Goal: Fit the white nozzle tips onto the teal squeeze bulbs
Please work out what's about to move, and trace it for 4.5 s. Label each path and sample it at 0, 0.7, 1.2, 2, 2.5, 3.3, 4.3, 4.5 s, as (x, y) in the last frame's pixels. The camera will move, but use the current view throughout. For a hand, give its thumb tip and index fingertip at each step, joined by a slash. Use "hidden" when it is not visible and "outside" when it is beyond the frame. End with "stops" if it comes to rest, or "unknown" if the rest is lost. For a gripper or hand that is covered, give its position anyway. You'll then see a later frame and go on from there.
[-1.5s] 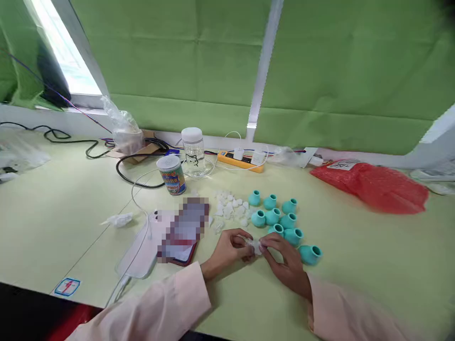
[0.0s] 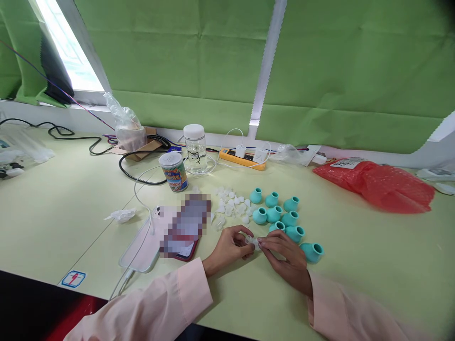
teal squeeze bulb: (277, 228) (277, 228) (277, 228) (277, 228) (277, 228) (272, 236) (276, 251) (275, 251)
translucent white nozzle base: (255, 242) (254, 241) (253, 240) (257, 241) (256, 243) (250, 233) (261, 247) (260, 247)
left hand: (256, 248)/(254, 239) (257, 245)/(253, 238) (258, 242)/(252, 237) (256, 244)/(256, 236) (257, 244)/(257, 239) (248, 229)/(252, 232) (261, 251)/(262, 246) (262, 253)/(262, 246)
right hand: (264, 247)/(260, 247) (264, 248)/(258, 246) (263, 248)/(257, 246) (261, 249)/(259, 240) (261, 250)/(257, 242) (272, 239)/(270, 228) (271, 246)/(268, 245) (271, 246)/(267, 245)

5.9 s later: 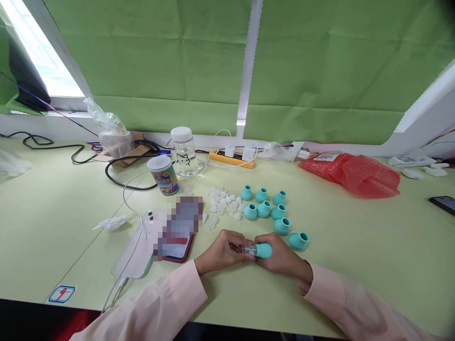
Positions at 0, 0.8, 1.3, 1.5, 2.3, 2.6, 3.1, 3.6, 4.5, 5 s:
teal squeeze bulb: (264, 250) (265, 248) (268, 248) (268, 244) (268, 242) (266, 242) (265, 242) (266, 242) (264, 245) (315, 216)
translucent white nozzle base: (251, 250) (253, 243) (253, 241) (254, 234) (254, 233) (252, 233) (251, 232) (254, 232) (252, 235) (323, 197)
white nozzle tip: hidden hidden hidden (247, 222) (247, 224) (244, 224) (245, 225) (249, 224) (247, 230) (326, 181)
left hand: (256, 261)/(259, 250) (231, 219)/(238, 205) (235, 222)/(240, 223) (244, 219)/(244, 217) (248, 227)/(251, 224) (247, 227)/(249, 227) (249, 227)/(249, 231) (252, 225)/(253, 234) (248, 221)/(250, 238) (242, 223)/(245, 215)
right hand: (254, 258)/(262, 259) (250, 249)/(256, 252) (251, 250)/(256, 248) (255, 243)/(255, 238) (254, 240)/(253, 239) (253, 240)/(252, 241) (253, 240)/(252, 242) (255, 237)/(253, 240) (252, 239)/(248, 239) (311, 204)/(308, 191)

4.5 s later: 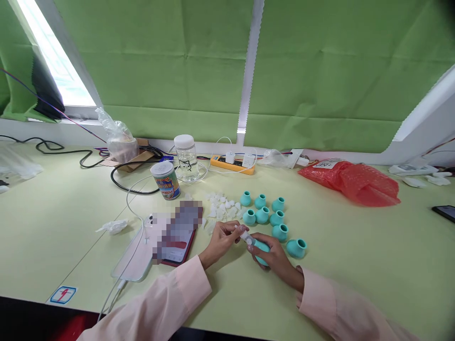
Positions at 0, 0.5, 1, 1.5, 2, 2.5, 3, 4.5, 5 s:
teal squeeze bulb: (262, 251) (310, 223) (293, 210) stops
translucent white nozzle base: (250, 241) (316, 203) (299, 201) stops
white nozzle tip: (245, 235) (319, 188) (302, 195) (302, 197) stops
left hand: (246, 226)/(247, 243) (240, 228)/(243, 221) (237, 230)/(235, 231) (233, 226)/(231, 228) (230, 230)/(231, 228) (231, 224)/(234, 224) (238, 224)/(238, 224) (251, 236)/(252, 236) (251, 239)/(251, 238)
right hand: (249, 244)/(246, 244) (305, 210)/(302, 198) (291, 206)/(295, 202) (291, 204)/(298, 187) (236, 222)/(222, 215) (236, 223)/(228, 223) (251, 240)/(246, 231) (257, 237)/(258, 234) (255, 240)/(252, 226)

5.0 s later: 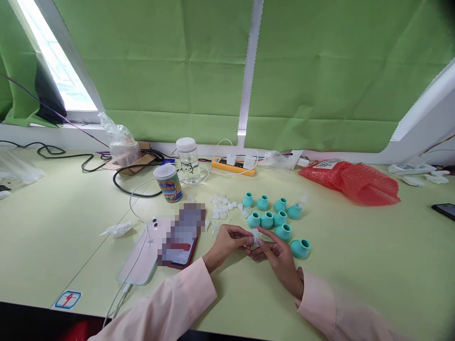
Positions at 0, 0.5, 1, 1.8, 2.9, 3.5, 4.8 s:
teal squeeze bulb: (254, 220) (254, 220) (254, 220) (249, 223) (239, 252) (241, 252) (253, 262)
translucent white nozzle base: (256, 237) (257, 238) (258, 242) (265, 243) (255, 252) (255, 253) (262, 249)
left hand: (255, 240)/(255, 239) (256, 243)/(253, 243) (258, 248)/(245, 241) (254, 226)/(254, 219) (247, 241)/(244, 253) (247, 240)/(239, 255) (258, 258)/(268, 259)
right hand: (260, 240)/(255, 227) (260, 244)/(256, 230) (262, 249)/(257, 234) (266, 252)/(265, 239) (258, 260)/(248, 249) (256, 261)/(250, 252) (260, 258)/(258, 248)

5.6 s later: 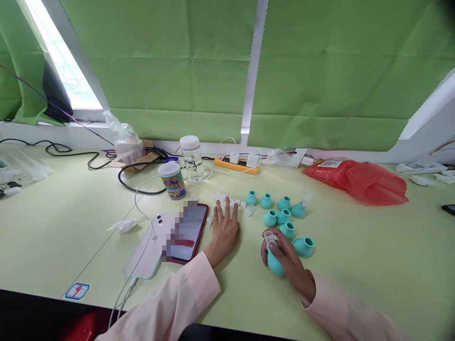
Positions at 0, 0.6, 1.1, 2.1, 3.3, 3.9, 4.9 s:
teal squeeze bulb: (275, 262) (272, 259) (273, 258) (274, 252) (274, 251) (275, 257) (312, 219)
translucent white nozzle base: (270, 238) (261, 242) (262, 240) (263, 238) (262, 239) (262, 238) (318, 209)
white nozzle tip: hidden hidden hidden (257, 224) (255, 227) (259, 231) (322, 203)
left hand: (233, 224)/(237, 204) (228, 219)/(236, 213) (234, 220)/(242, 213) (261, 228)/(261, 226) (261, 227)/(266, 233) (257, 224)/(268, 234) (235, 221)/(240, 211)
right hand: (270, 243)/(265, 239) (264, 249)/(258, 239) (263, 248)/(258, 238) (264, 247)/(261, 236) (262, 248)/(262, 239) (261, 246)/(264, 245) (315, 212)/(319, 206)

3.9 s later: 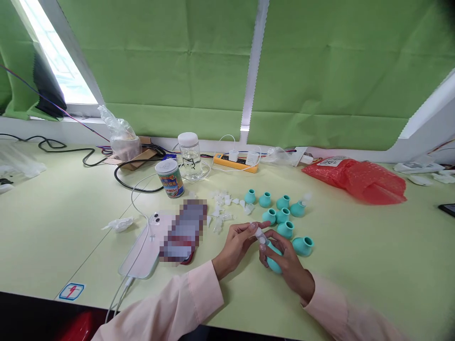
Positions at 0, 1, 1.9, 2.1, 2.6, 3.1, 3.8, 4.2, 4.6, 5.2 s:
teal squeeze bulb: (274, 258) (312, 218) (310, 229) stops
translucent white nozzle base: (262, 239) (318, 209) (318, 221) stops
white nozzle tip: (258, 232) (322, 203) (324, 217) stops
translucent white nozzle base: (249, 208) (249, 208) (249, 208) (249, 208) (245, 210) (252, 236) (257, 233) stops
left hand: (257, 224)/(267, 234) (234, 220)/(238, 210) (244, 224)/(244, 227) (239, 226)/(243, 228) (239, 219)/(243, 217) (250, 223)/(251, 221) (254, 233)/(255, 229) (257, 235)/(258, 228) (258, 241)/(259, 231) (257, 240)/(259, 228)
right hand: (260, 246)/(263, 245) (314, 212)/(319, 205) unknown

